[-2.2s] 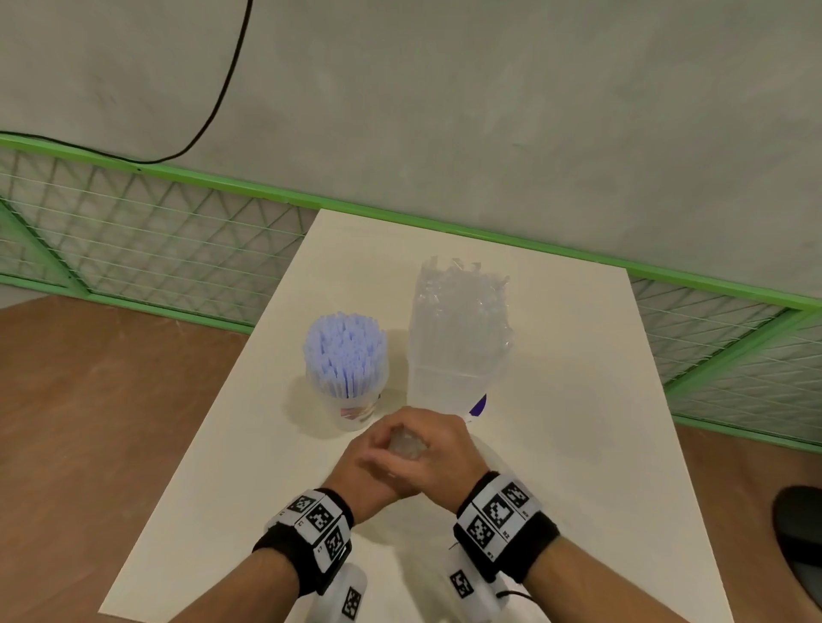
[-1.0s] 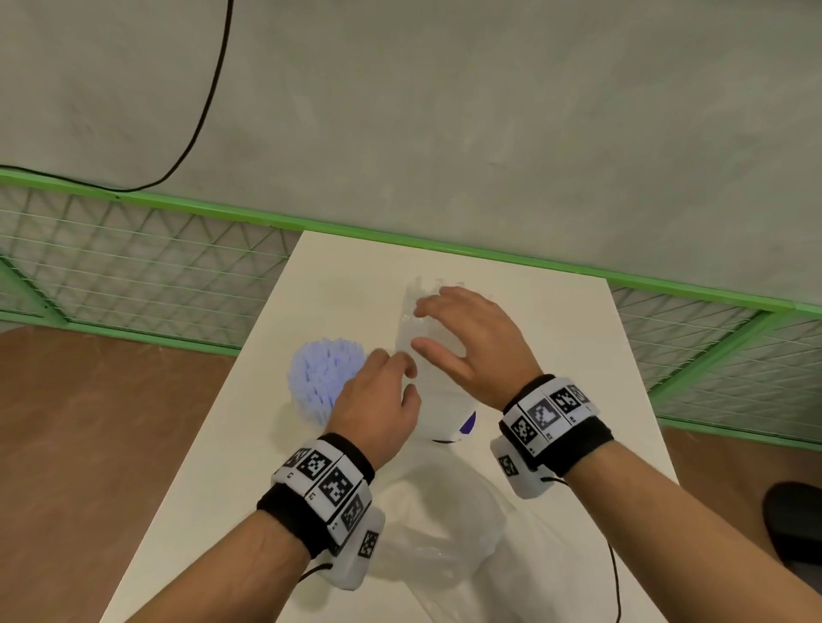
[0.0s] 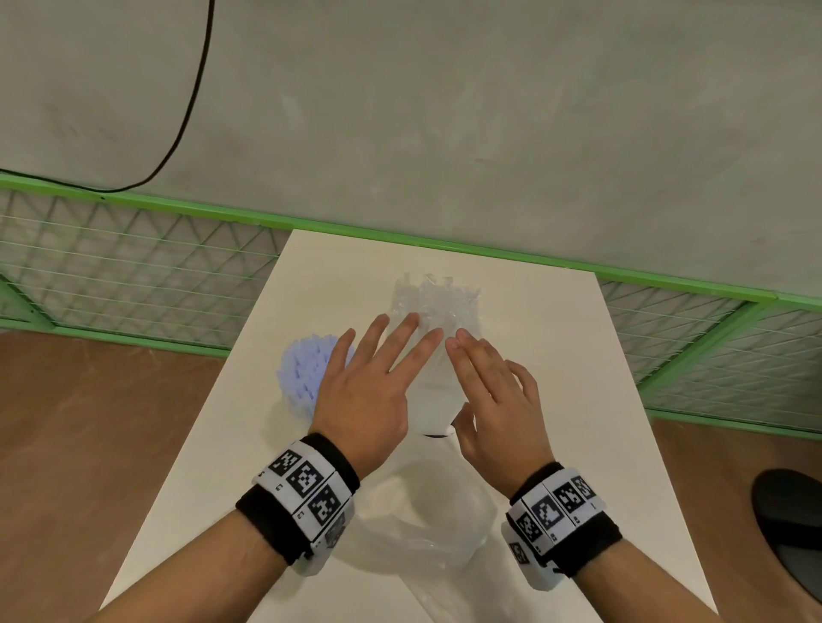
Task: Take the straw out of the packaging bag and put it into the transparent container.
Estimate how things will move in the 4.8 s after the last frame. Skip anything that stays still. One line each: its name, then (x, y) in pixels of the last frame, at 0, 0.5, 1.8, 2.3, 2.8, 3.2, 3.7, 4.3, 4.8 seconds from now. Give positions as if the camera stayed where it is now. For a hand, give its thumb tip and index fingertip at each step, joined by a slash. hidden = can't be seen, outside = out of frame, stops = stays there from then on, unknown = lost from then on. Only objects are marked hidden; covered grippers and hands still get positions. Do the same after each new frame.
left hand: (387, 398)/(431, 333) (385, 402)/(437, 351) (376, 417)/(412, 339) (367, 421)/(413, 349) (363, 437)/(411, 370) (367, 426)/(397, 355) (390, 383)/(401, 355) (398, 374)/(401, 380) (392, 366)/(400, 344)
right hand: (470, 412)/(453, 342) (481, 426)/(443, 368) (464, 419)/(467, 361) (475, 418)/(460, 370) (469, 420)/(469, 358) (454, 405)/(449, 347) (437, 364)/(435, 315) (424, 343)/(407, 327) (407, 381)/(405, 347)

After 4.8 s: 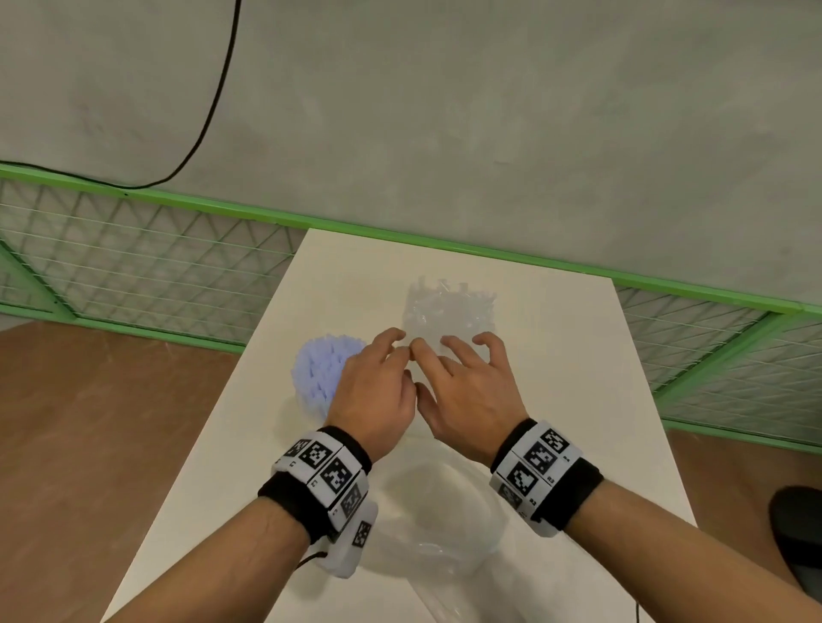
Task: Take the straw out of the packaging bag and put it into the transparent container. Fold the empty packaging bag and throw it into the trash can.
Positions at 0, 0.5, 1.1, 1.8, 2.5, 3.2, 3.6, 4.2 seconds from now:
left hand: (406, 368)/(414, 347) (433, 324)/(413, 287) (429, 339)/(428, 287) (430, 336)/(435, 294) (453, 318)/(451, 307) (444, 325)/(445, 286) (457, 293)/(464, 249) (371, 497)/(383, 470)
right hand: (421, 383)/(419, 349) (457, 304)/(495, 296) (447, 335)/(485, 281) (451, 297)/(472, 274) (466, 317)/(482, 292) (463, 294)/(475, 271) (457, 318)/(461, 286) (496, 511)/(482, 493)

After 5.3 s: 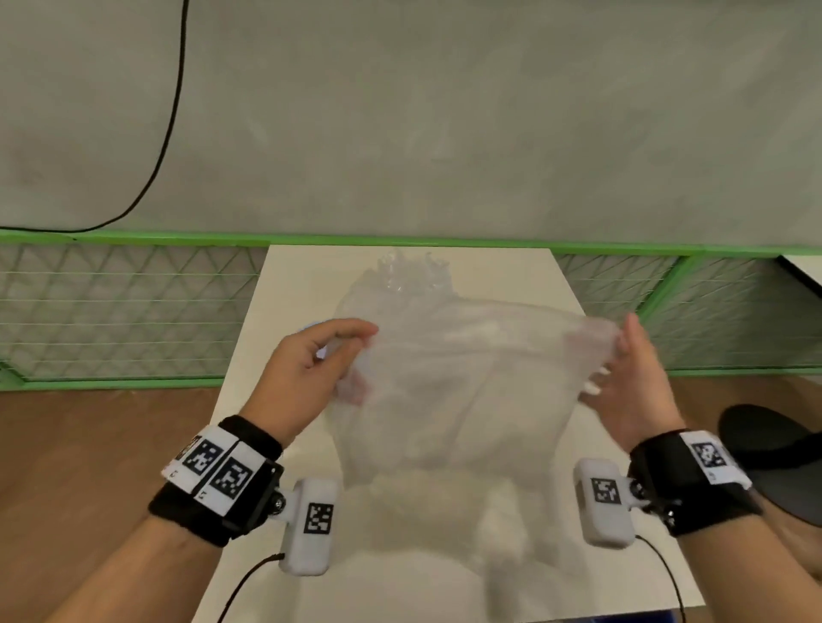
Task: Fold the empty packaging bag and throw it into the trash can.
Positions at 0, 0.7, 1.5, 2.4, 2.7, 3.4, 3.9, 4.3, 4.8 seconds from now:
translucent plastic packaging bag: (462, 392) (480, 355) (501, 348) (524, 369) (510, 352) (508, 301) (514, 372) (513, 399) (394, 426)
left hand: (360, 345)/(375, 330) (403, 416)/(413, 298) (456, 372)/(440, 267) (473, 322)/(478, 333) (478, 388)/(449, 318) (501, 351)/(448, 287) (478, 355)/(482, 328) (490, 388)/(480, 373) (374, 434)/(394, 401)
right hand: (616, 317)/(576, 327) (525, 357)/(543, 322) (539, 353)/(553, 291) (540, 352)/(546, 357) (610, 307)/(577, 268) (586, 306)/(495, 322) (531, 360)/(508, 337) (529, 386)/(511, 372) (450, 466)/(456, 448)

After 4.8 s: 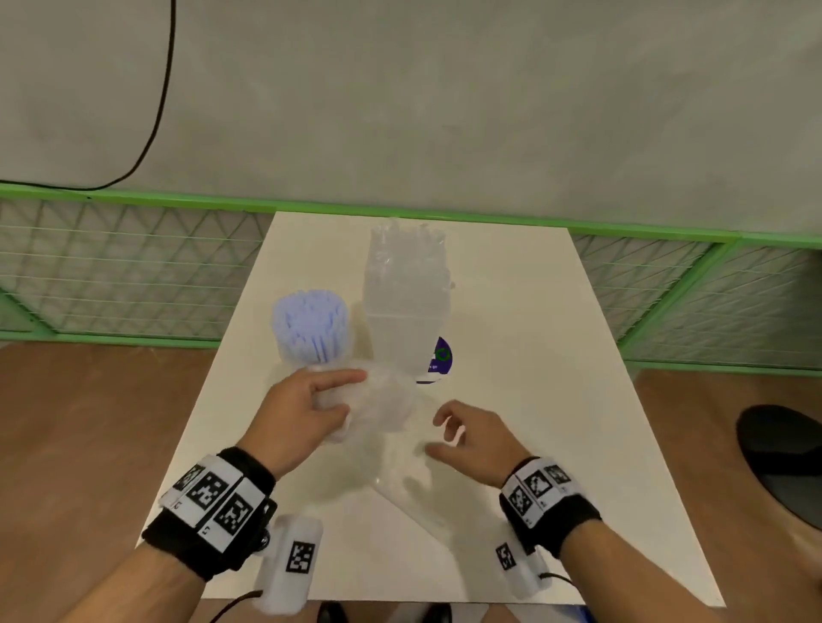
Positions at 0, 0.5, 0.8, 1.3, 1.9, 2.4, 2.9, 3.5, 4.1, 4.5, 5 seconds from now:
translucent plastic packaging bag: (366, 401) (292, 442) (348, 419) (400, 400) (412, 359) (420, 320) (416, 303) (430, 328) (453, 391) (456, 397) (441, 394)
clear plastic packaging bag: (443, 488) (409, 437) (452, 395) (484, 380) (500, 389) (503, 352) (457, 326) (521, 360) (487, 401) (470, 403) (448, 404)
left hand: (346, 407)/(367, 376) (293, 449)/(297, 425) (374, 432)/(368, 396) (420, 376)/(440, 367) (427, 387)/(416, 348) (447, 395)/(434, 301) (474, 360)/(444, 277) (467, 373)/(459, 316) (463, 363)/(469, 390) (459, 405)/(466, 368) (462, 395)/(458, 357)
right hand: (426, 445)/(436, 427) (458, 463)/(453, 468) (510, 405)/(500, 393) (553, 359)/(544, 354) (577, 362)/(588, 357) (502, 387)/(548, 280) (507, 377)/(470, 329) (502, 370)/(492, 341) (465, 382)/(452, 357) (495, 393)/(473, 314) (444, 328)/(461, 364)

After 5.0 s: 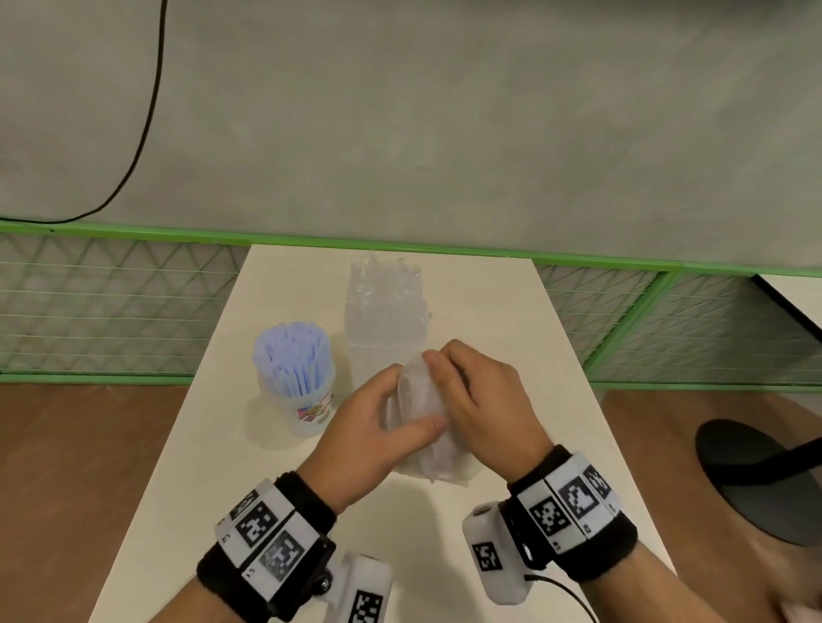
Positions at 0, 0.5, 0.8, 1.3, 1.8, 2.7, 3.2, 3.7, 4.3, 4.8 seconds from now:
tall transparent container of clear straws: (385, 329) (385, 329) (385, 329) (385, 329) (385, 329) (385, 329) (385, 329) (385, 329) (381, 336) (452, 345)
cup of blue straws: (297, 376) (297, 376) (297, 376) (297, 376) (297, 376) (297, 376) (297, 376) (297, 376) (304, 371) (336, 363)
translucent plastic packaging bag: (426, 419) (400, 438) (387, 400) (466, 403) hidden hidden (666, 604) hidden hidden hidden
clear plastic packaging bag: (434, 428) (406, 446) (393, 406) (470, 407) hidden hidden (667, 608) hidden hidden hidden
left hand: (446, 419)/(440, 383) (405, 399)/(421, 403) (395, 398)/(382, 346) (501, 447)/(491, 359) unknown
right hand: (427, 356)/(444, 390) (399, 370)/(427, 351) (410, 362)/(433, 337) (484, 401)/(461, 398) unknown

